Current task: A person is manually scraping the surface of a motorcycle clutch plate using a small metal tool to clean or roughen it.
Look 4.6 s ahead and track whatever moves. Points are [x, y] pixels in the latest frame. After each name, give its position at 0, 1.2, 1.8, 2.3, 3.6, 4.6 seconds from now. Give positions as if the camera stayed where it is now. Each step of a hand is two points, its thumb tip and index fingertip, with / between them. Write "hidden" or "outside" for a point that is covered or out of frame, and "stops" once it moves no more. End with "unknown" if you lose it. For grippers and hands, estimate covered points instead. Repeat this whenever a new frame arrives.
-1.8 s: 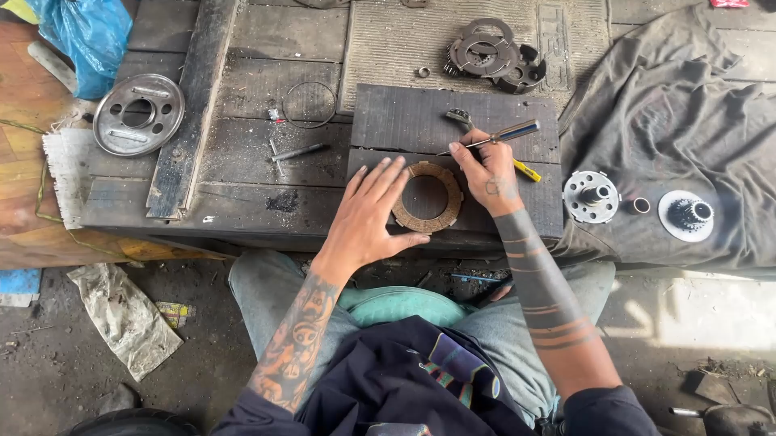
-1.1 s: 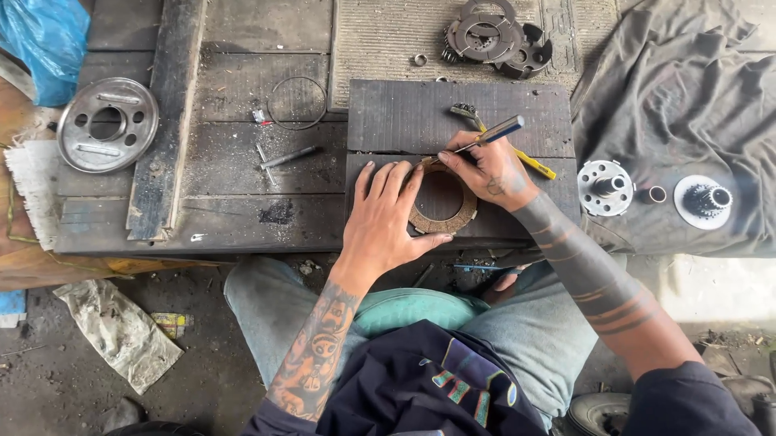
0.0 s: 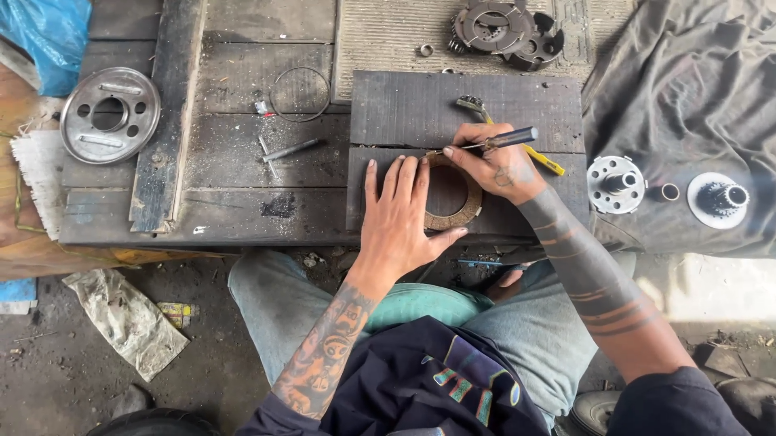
dark-handled metal scraping tool: [487, 144] [492, 135] [492, 134] [491, 137] [491, 132] [496, 131]

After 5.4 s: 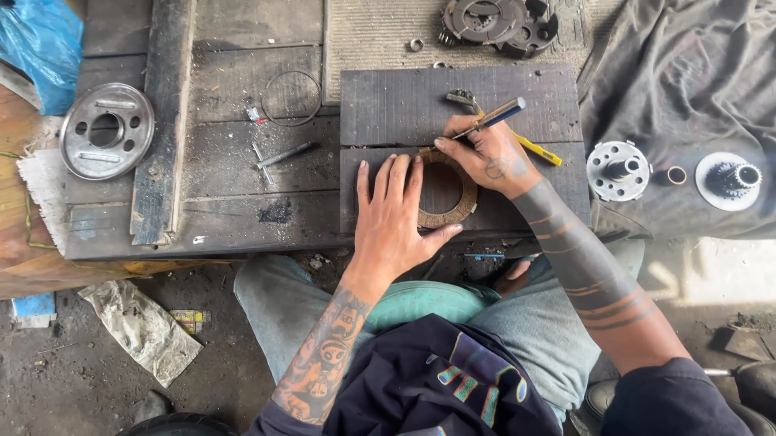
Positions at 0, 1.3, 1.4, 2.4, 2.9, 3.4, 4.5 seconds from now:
dark-handled metal scraping tool: [479, 125] [490, 139] [490, 138] [477, 140] [483, 121] [485, 125] [484, 131]

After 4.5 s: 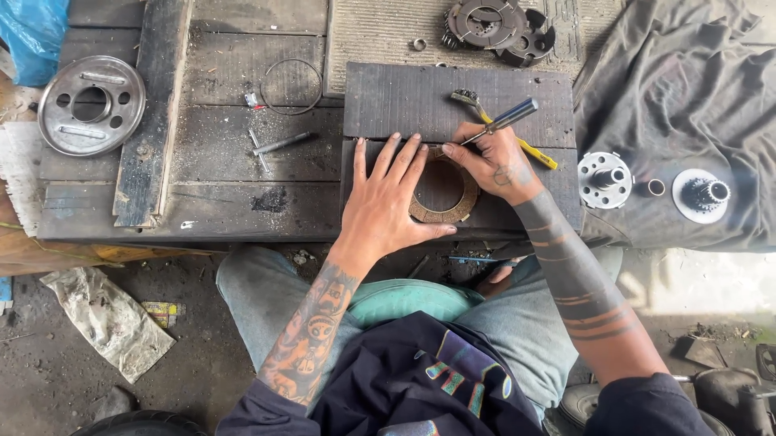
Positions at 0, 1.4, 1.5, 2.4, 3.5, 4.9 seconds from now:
dark-handled metal scraping tool: [491, 127] [489, 123] [490, 123] [491, 126] [487, 123] [523, 118]
left hand: [452, 231]/[425, 151] [451, 229]/[424, 150] [451, 229]/[425, 150] [451, 230]/[425, 150] [452, 228]/[426, 150] [450, 202]/[398, 147]
right hand: [447, 148]/[459, 158] [446, 145]/[456, 153] [445, 141]/[455, 149] [446, 146]/[458, 155] [446, 137]/[455, 144] [472, 125]/[471, 141]

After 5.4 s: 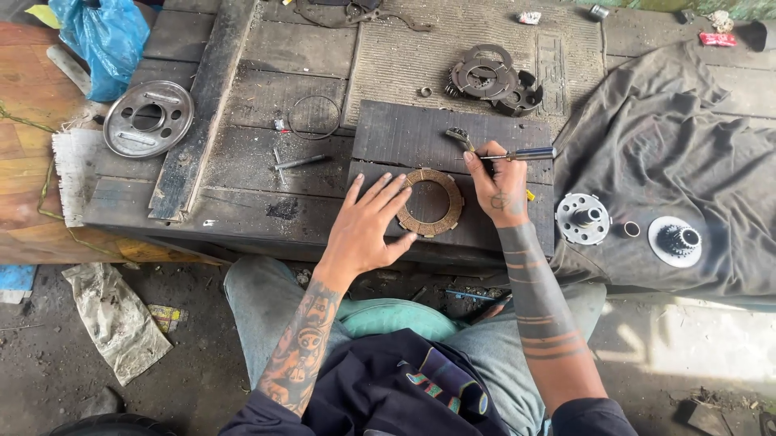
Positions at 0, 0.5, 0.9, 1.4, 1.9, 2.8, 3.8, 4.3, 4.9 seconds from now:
dark-handled metal scraping tool: [512, 155] [486, 156] [469, 155] [471, 158] [471, 154] stops
left hand: [412, 238]/[411, 189] [435, 247]/[415, 177] [436, 239]/[415, 175] stops
right hand: [468, 154]/[473, 166] [447, 164]/[454, 171] [433, 165]/[442, 174] [435, 166]/[444, 178] [438, 165]/[446, 176] [435, 168]/[445, 180] [434, 165]/[444, 176] stops

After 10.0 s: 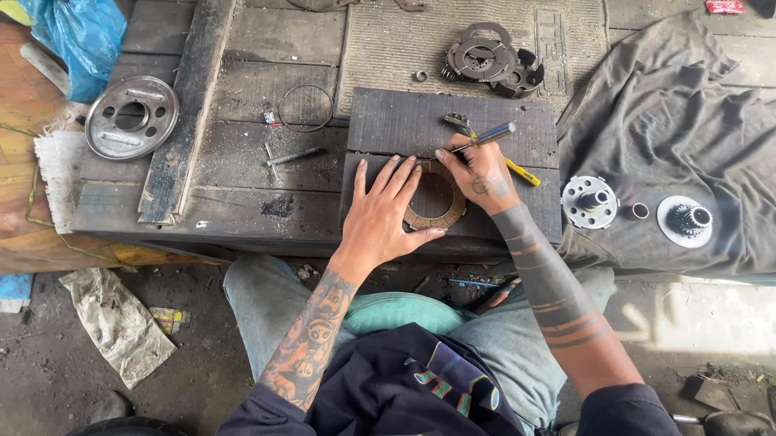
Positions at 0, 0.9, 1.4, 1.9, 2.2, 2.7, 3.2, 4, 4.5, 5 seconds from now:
dark-handled metal scraping tool: [475, 142] [474, 145] [480, 140] [475, 144] [512, 137] [513, 147] [498, 156] [484, 154] [486, 146] [484, 152]
left hand: [441, 233]/[418, 171] [442, 234]/[418, 171] [442, 233]/[417, 170] [444, 233]/[417, 170] [452, 245]/[408, 171] [365, 230]/[349, 190] [439, 245]/[424, 174] [439, 245]/[424, 171] [442, 237]/[426, 163] [442, 236]/[424, 164]
right hand: [439, 152]/[446, 158] [440, 158]/[449, 166] [443, 159]/[449, 167] [441, 164]/[450, 173] [465, 144]/[469, 164] [470, 155]/[473, 167] [460, 169]/[465, 170] [448, 162]/[459, 165] [449, 154]/[459, 164] [448, 155]/[461, 168]

